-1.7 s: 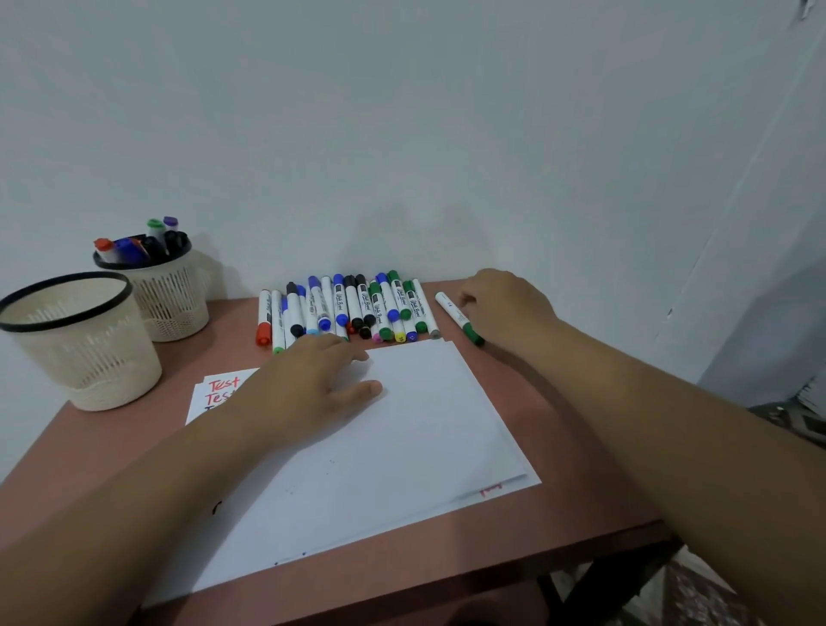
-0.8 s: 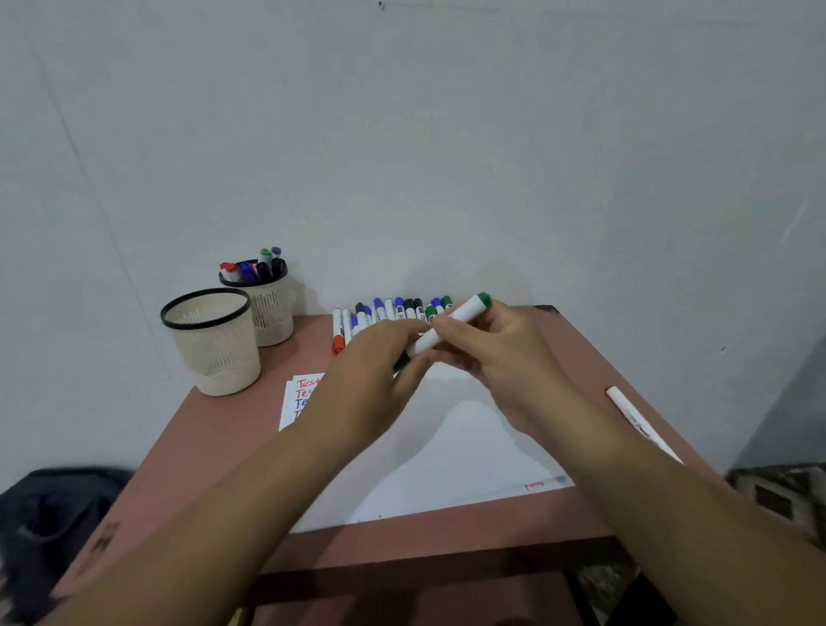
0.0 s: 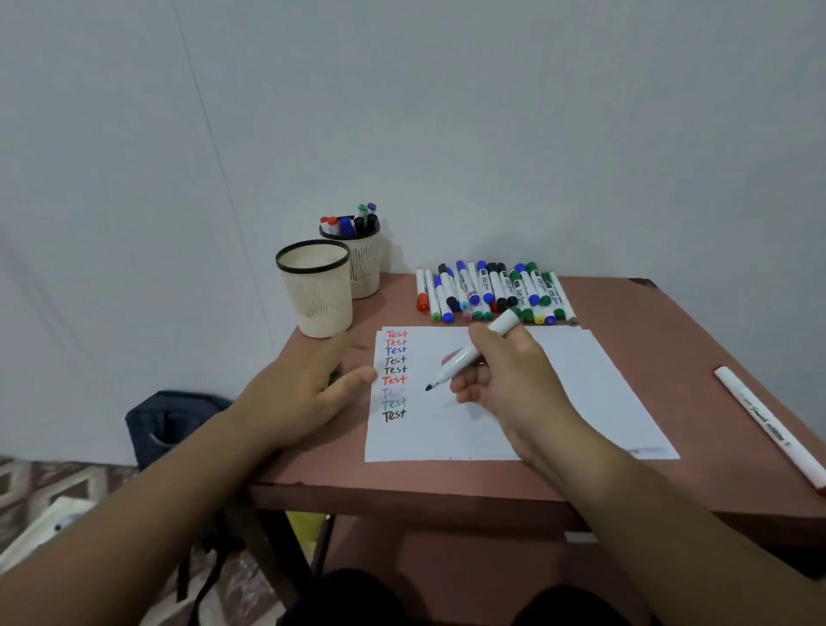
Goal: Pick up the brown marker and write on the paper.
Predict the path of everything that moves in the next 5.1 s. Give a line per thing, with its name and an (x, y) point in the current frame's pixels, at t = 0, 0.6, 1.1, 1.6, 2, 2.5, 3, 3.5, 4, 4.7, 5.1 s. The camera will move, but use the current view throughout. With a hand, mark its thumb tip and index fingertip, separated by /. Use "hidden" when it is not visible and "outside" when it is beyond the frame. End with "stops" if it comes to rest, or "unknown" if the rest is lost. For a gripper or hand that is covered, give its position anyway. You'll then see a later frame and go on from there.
green-capped whiteboard marker: (472, 350) (427, 370) (421, 372) (427, 372) (428, 373) (433, 371) (438, 369) (436, 370) (438, 369) (414, 381) (401, 388)
left hand: (371, 367)/(369, 347) (370, 400)/(380, 375) (373, 400)/(380, 374) (372, 400)/(380, 376) (371, 400)/(380, 376) (372, 400)/(379, 376) (371, 400)/(380, 375) (373, 400)/(379, 377) (351, 389)/(359, 353) (361, 402)/(360, 327) (363, 404)/(373, 347)
right hand: (471, 326)/(464, 335) (391, 394)/(402, 382) (385, 396)/(399, 387) (391, 393)/(403, 382) (391, 394)/(402, 384) (400, 390)/(410, 382) (406, 387)/(415, 379) (406, 389)/(413, 380) (409, 387)/(416, 381) (399, 390)/(397, 377) (388, 396)/(384, 381)

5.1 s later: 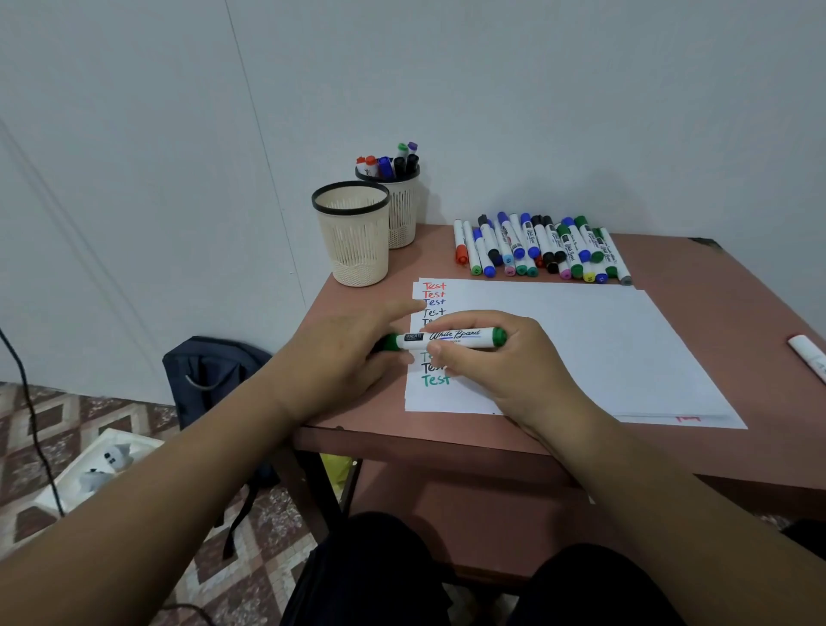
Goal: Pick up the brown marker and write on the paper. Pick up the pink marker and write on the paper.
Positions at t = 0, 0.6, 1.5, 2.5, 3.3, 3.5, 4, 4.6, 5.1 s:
green-capped whiteboard marker: (443, 339) (439, 345) (456, 253) (389, 141) (394, 169) stops
red-capped whiteboard marker: (460, 243) (460, 243) (460, 243) (460, 243) (459, 244) (454, 247) (443, 242) (438, 277) (466, 260)
left hand: (403, 354)/(416, 295) (404, 353)/(425, 305) (446, 315)/(425, 310) (432, 291)/(429, 288) (435, 298)/(428, 286) (436, 300)/(429, 287) (418, 279)/(410, 271) (435, 282)/(417, 284) (446, 300)/(429, 247)
right hand: (432, 345)/(429, 329) (424, 349)/(420, 332) (461, 266)/(460, 257) (390, 126)/(383, 102) (470, 238)/(445, 250) (459, 250)/(443, 251) (433, 242)/(435, 246) (467, 269)/(477, 267) (458, 266)/(454, 266)

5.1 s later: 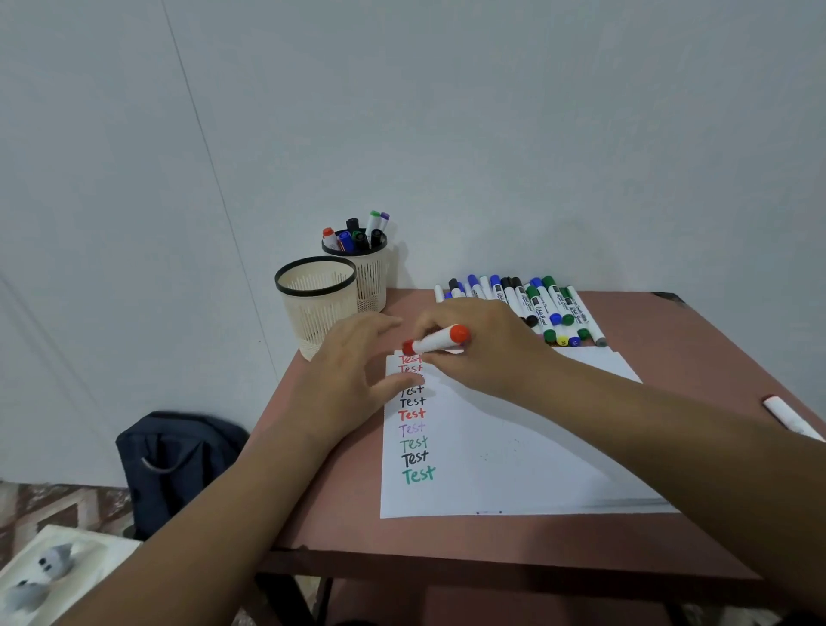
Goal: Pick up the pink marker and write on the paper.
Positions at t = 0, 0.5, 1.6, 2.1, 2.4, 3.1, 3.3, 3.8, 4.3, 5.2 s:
red-capped whiteboard marker: (436, 341) (432, 346) (465, 321) (462, 323) (459, 326) (466, 322) (464, 323) (473, 320) stops
left hand: (418, 379)/(398, 324) (409, 356)/(411, 348) (402, 362)/(399, 356) stops
right hand: (429, 345)/(424, 346) (416, 355)/(420, 345) (442, 331)/(452, 338) (438, 332)/(448, 341) (433, 331)/(441, 335) (439, 330)/(449, 332) (438, 331)/(448, 335) (446, 328)/(457, 331) (449, 331)/(454, 329) (456, 330)/(464, 331)

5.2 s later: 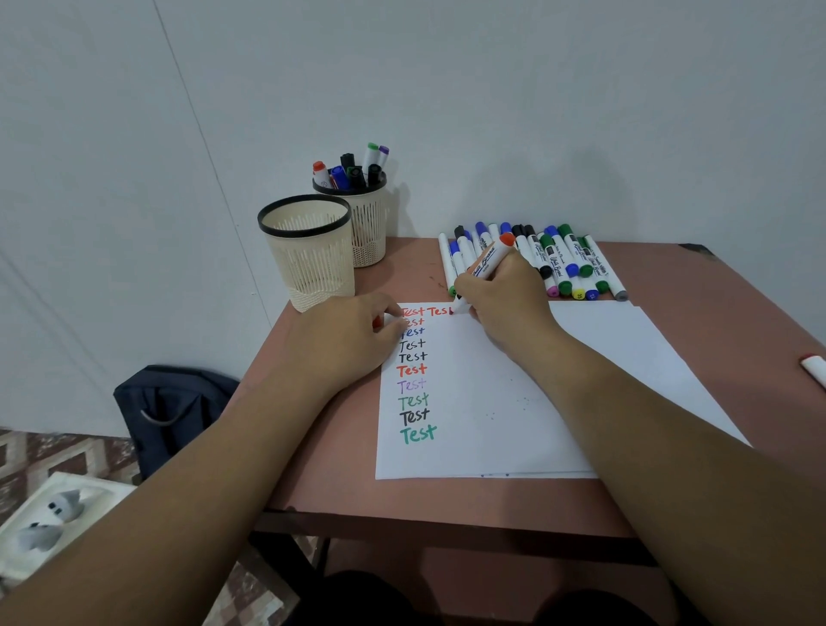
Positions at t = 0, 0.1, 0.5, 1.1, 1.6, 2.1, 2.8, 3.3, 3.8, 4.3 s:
red-capped whiteboard marker: (485, 267) (486, 268) (484, 268) (479, 264) (442, 288) (437, 290) (433, 286) (452, 238) (401, 109) (360, 98)
left hand: (401, 314)/(399, 310) (401, 314)/(399, 310) (403, 314)/(400, 311) (392, 309)/(393, 295) (397, 311)/(406, 298) (393, 304)/(393, 303) (390, 296)/(397, 285) (420, 325)/(402, 321) (410, 326)/(406, 285) (411, 329)/(405, 294)
right hand: (462, 280)/(471, 281) (463, 278)/(470, 279) (465, 281)/(474, 285) (463, 267)/(464, 259) (437, 292)/(439, 282) (425, 297)/(428, 283) (430, 296)/(429, 275) (475, 244)/(450, 219) (412, 131)/(408, 25) (367, 118)/(369, 39)

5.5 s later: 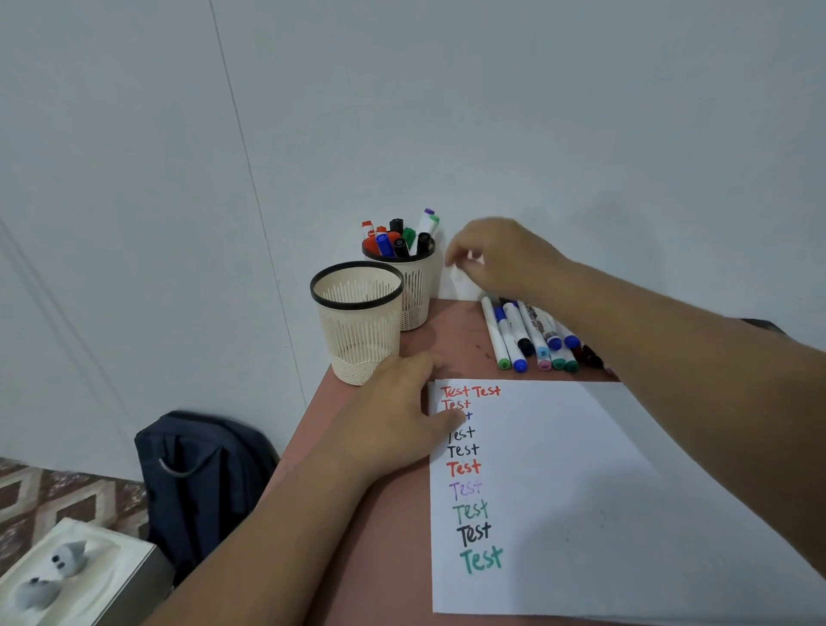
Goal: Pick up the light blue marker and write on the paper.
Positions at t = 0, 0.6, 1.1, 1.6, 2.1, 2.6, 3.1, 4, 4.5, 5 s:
slim white marker with light green ends: (496, 332) (487, 340) (488, 320) (516, 352) (575, 341) (548, 356) (546, 357) (551, 360) stops
left hand: (463, 409)/(452, 365) (462, 405)/(449, 363) (448, 382)/(443, 357) (462, 377)/(460, 377) (459, 386)/(456, 367) (444, 390)/(453, 381) stops
right hand: (462, 259)/(446, 262) (496, 334)/(492, 342) (482, 330)/(484, 319) (502, 359)/(505, 333) (552, 319)/(556, 317) (498, 368)/(510, 356) (497, 368)/(507, 357) (503, 372)/(510, 361) (509, 372)/(514, 361) (509, 369)/(514, 360)

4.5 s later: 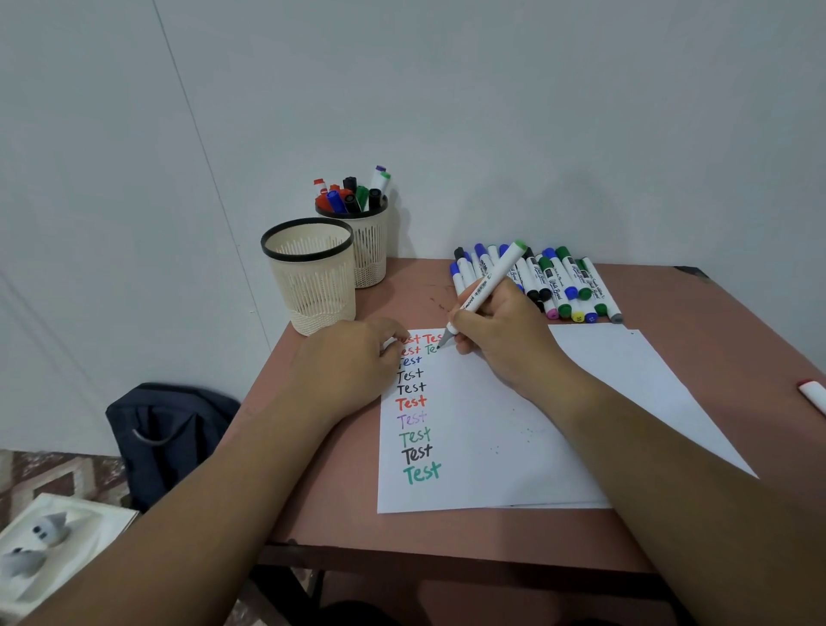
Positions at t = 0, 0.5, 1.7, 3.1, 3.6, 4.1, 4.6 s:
slim white marker with light green ends: (483, 292) (484, 292) (487, 290) (466, 314) (466, 312) (444, 306) (482, 259)
left hand: (394, 337)/(405, 327) (394, 336)/(405, 329) (397, 336)/(408, 328) (408, 336)/(404, 341) (406, 334)/(405, 345) (405, 326)/(407, 331) (418, 348)/(400, 312)
right hand: (456, 317)/(461, 307) (456, 314)/(461, 306) (460, 313)/(466, 304) (432, 335)/(434, 313) (428, 336)/(432, 311) (452, 307)/(444, 284) (484, 270)/(487, 262)

